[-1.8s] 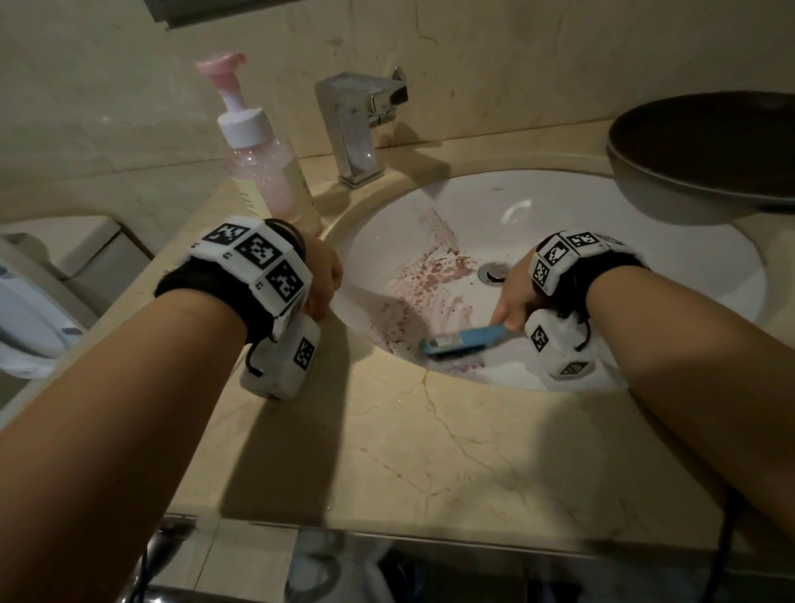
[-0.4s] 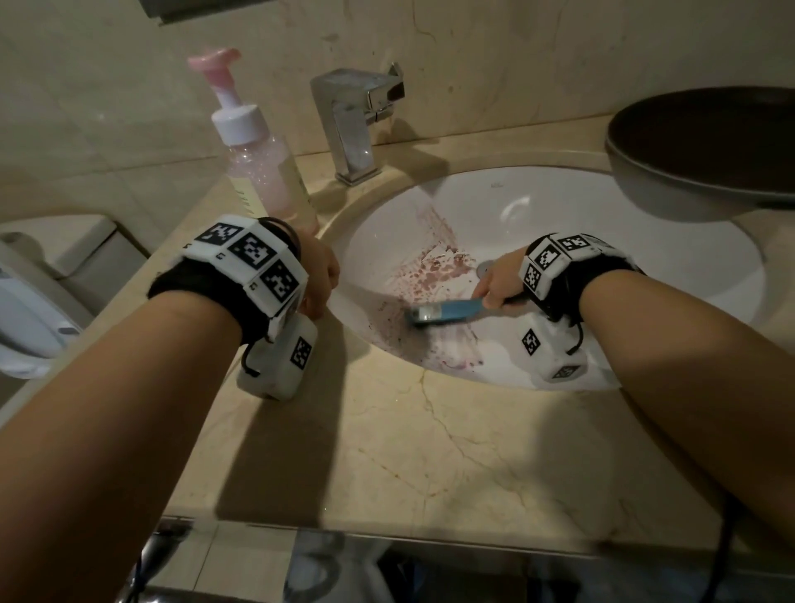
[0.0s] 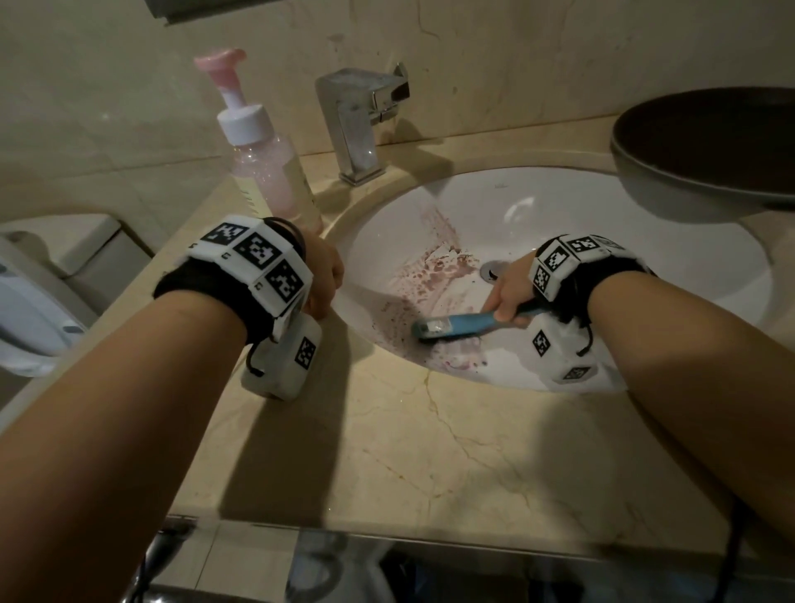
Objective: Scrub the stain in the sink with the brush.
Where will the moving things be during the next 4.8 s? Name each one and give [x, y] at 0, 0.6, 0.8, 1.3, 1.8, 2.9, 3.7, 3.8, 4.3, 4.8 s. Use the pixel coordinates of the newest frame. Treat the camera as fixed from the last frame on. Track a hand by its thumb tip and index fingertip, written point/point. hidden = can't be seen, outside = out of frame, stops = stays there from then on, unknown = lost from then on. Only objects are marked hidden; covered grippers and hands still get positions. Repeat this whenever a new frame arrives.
blue scrub brush: [457, 296] [451, 275] [453, 268] [455, 260] [466, 240] [451, 264] [491, 304] [486, 282] [468, 264] [460, 254]

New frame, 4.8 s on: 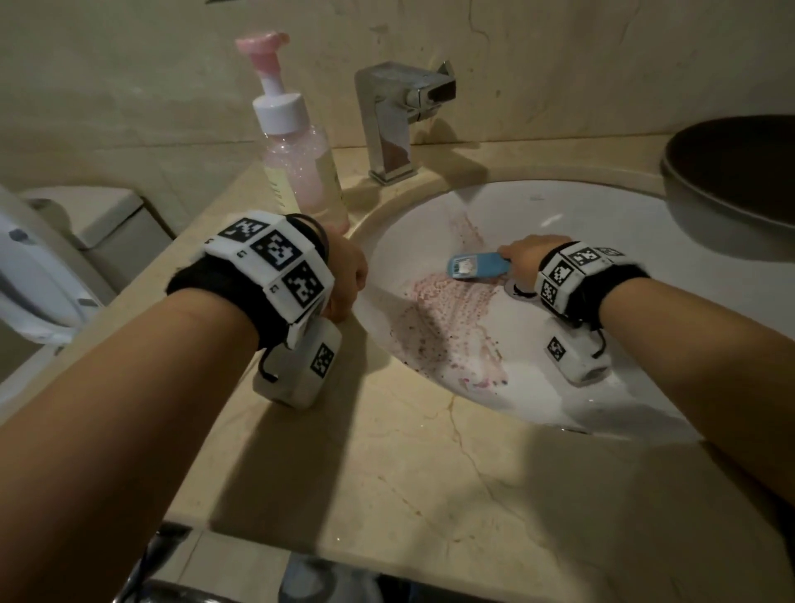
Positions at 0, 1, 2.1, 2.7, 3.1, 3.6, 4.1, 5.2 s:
blue scrub brush: [486, 265] [545, 216] [604, 221] [591, 245] [580, 272] [596, 304] [579, 322] [539, 303]
left hand: [337, 305]/[348, 293] [435, 271]/[432, 268] [551, 261]/[550, 278] [525, 252]/[532, 260] [540, 248]/[533, 271] [552, 269]/[530, 281] [534, 285]/[517, 293] [513, 296]/[481, 300]
right hand: [506, 282]/[502, 268] [558, 228]/[552, 251] outside outside outside outside outside outside

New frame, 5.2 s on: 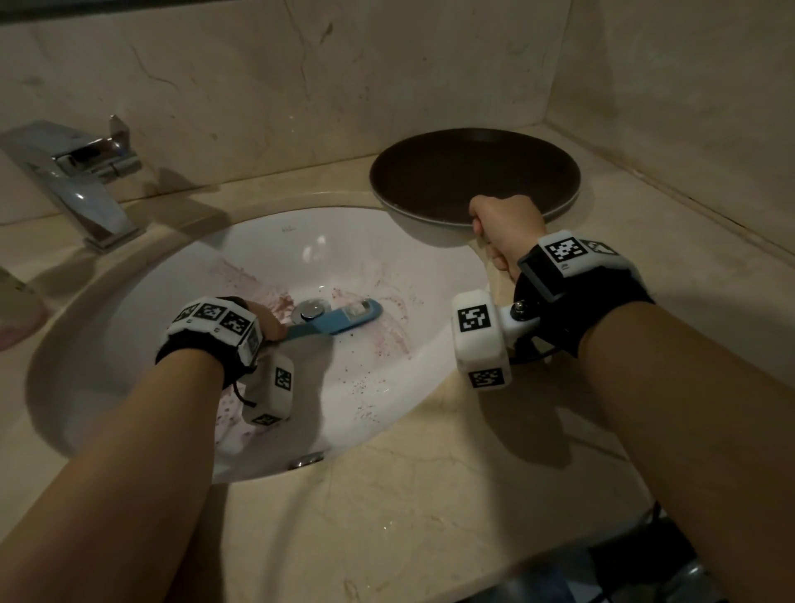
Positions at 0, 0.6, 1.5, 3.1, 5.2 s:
blue scrub brush: [330, 322] [329, 329] [318, 295] [327, 287] hidden
left hand: [301, 324]/[278, 336] [276, 334]/[262, 333] [273, 318]/[263, 322] [285, 300]/[281, 304] unknown
right hand: [471, 212]/[471, 226] [468, 210]/[471, 228] [469, 211]/[468, 228] [470, 215]/[472, 229] [490, 240]/[498, 242]

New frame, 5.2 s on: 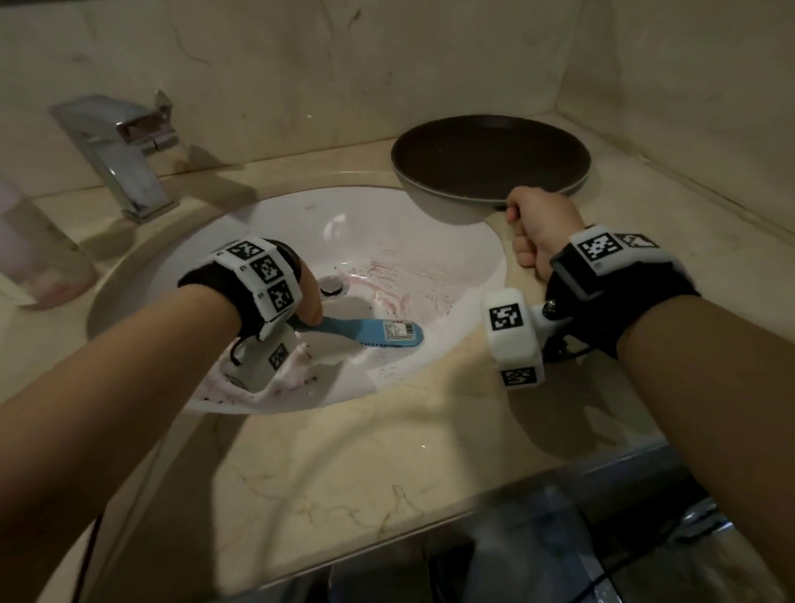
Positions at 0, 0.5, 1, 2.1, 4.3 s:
blue scrub brush: hidden [344, 349] [338, 349] [345, 337] [366, 349]
right hand: [508, 213]/[517, 213] [504, 231]/[508, 234] [481, 235]/[490, 247] [482, 249]/[472, 265] [480, 255]/[472, 272]

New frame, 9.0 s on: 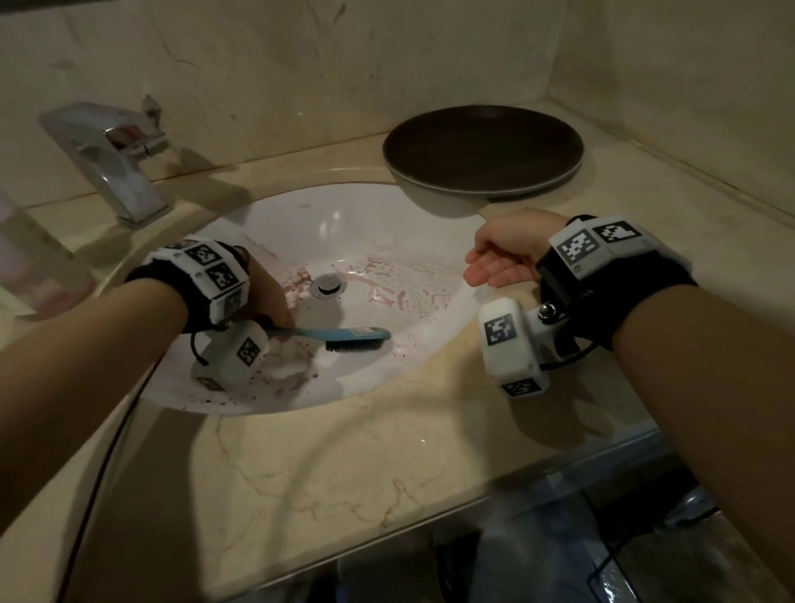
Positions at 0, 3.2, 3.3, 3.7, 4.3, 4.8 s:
blue scrub brush: hidden [428, 294] [426, 291] [405, 268] [425, 304] [417, 299]

